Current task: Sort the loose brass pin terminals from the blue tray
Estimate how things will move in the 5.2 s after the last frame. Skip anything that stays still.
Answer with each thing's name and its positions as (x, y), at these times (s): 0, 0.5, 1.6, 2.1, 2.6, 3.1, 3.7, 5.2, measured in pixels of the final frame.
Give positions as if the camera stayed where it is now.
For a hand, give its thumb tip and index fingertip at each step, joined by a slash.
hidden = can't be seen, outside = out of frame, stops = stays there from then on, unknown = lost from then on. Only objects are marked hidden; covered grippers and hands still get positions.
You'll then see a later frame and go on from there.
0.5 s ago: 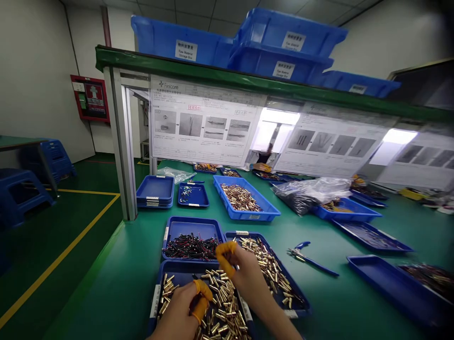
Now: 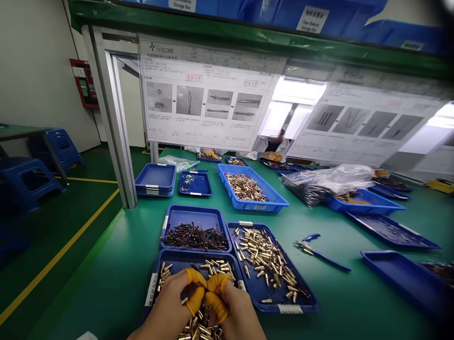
red and black lead wire: (206, 290) (208, 287) (227, 296) (229, 298) (230, 297) hidden hidden hidden
left hand: (198, 289)/(207, 292) (198, 287)/(203, 289) (204, 287)/(208, 282) (205, 287)/(208, 285) (202, 289)/(208, 287) (192, 300)/(202, 315) (188, 298)/(196, 310) (203, 289)/(205, 278)
right hand: (206, 292)/(211, 305) (215, 277)/(207, 286) (215, 290)/(213, 300) (217, 292)/(217, 305) (218, 294)/(222, 310) (202, 306)/(212, 311) (196, 294)/(199, 296) (206, 292)/(206, 293)

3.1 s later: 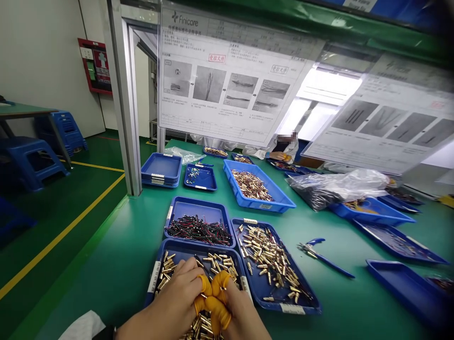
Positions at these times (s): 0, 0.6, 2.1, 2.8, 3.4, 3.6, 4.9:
red and black lead wire: hidden hidden (209, 277) (212, 286) (223, 277) (218, 277) hidden
left hand: (195, 291)/(206, 307) (192, 289)/(201, 301) (208, 282)/(210, 271) (208, 281)/(206, 263) (183, 282)/(202, 279) (183, 281)/(203, 279) (201, 298)/(202, 297)
right hand: (205, 298)/(215, 304) (203, 287)/(204, 289) (210, 285)/(211, 286) (210, 293)/(216, 292) (220, 276)/(222, 289) (217, 281)/(215, 289) (212, 308)/(202, 291)

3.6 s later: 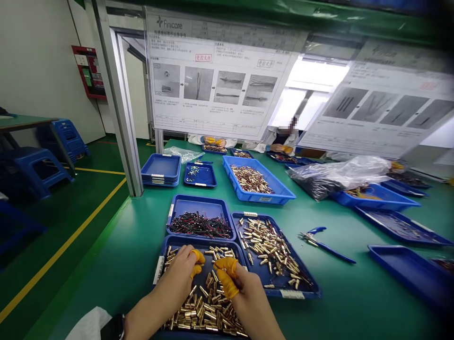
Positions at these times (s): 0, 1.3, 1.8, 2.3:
left hand: (186, 273)/(204, 270) (203, 287)/(203, 285) (218, 299)/(212, 287) (212, 305)/(207, 297)
right hand: (217, 271)/(216, 278) (211, 294)/(203, 279) unknown

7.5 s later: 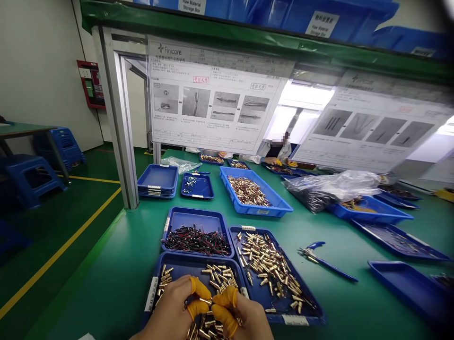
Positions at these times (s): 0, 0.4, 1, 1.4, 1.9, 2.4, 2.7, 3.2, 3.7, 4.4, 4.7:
red and black lead wire: hidden hidden hidden hidden hidden hidden hidden (200, 226) (197, 229) (195, 236) (208, 240)
left hand: (203, 300)/(209, 303) (210, 318)/(216, 322) (202, 293)/(204, 297) (204, 306)/(208, 312) (205, 303)/(214, 298) unknown

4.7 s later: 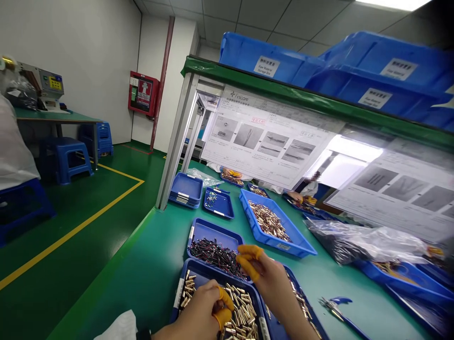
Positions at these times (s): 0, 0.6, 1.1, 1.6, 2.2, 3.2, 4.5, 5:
red and black lead wire: (240, 257) (232, 313) (234, 312) (238, 311) (238, 316) (245, 327) hidden hidden
brass pin terminal: hidden hidden hidden hidden (231, 304) (233, 310) (232, 319) hidden
left hand: (223, 315)/(233, 313) (227, 306)/(231, 313) (229, 309)/(230, 312) (233, 302)/(231, 300) (231, 300)/(229, 296) (232, 310)/(231, 306) (232, 332)/(231, 329) (215, 327)/(230, 319)
right hand: (239, 261)/(234, 254) (229, 320)/(229, 313) (238, 313)/(231, 320) (240, 310)/(237, 328) (238, 317)/(229, 317) (237, 322)/(234, 336) unknown

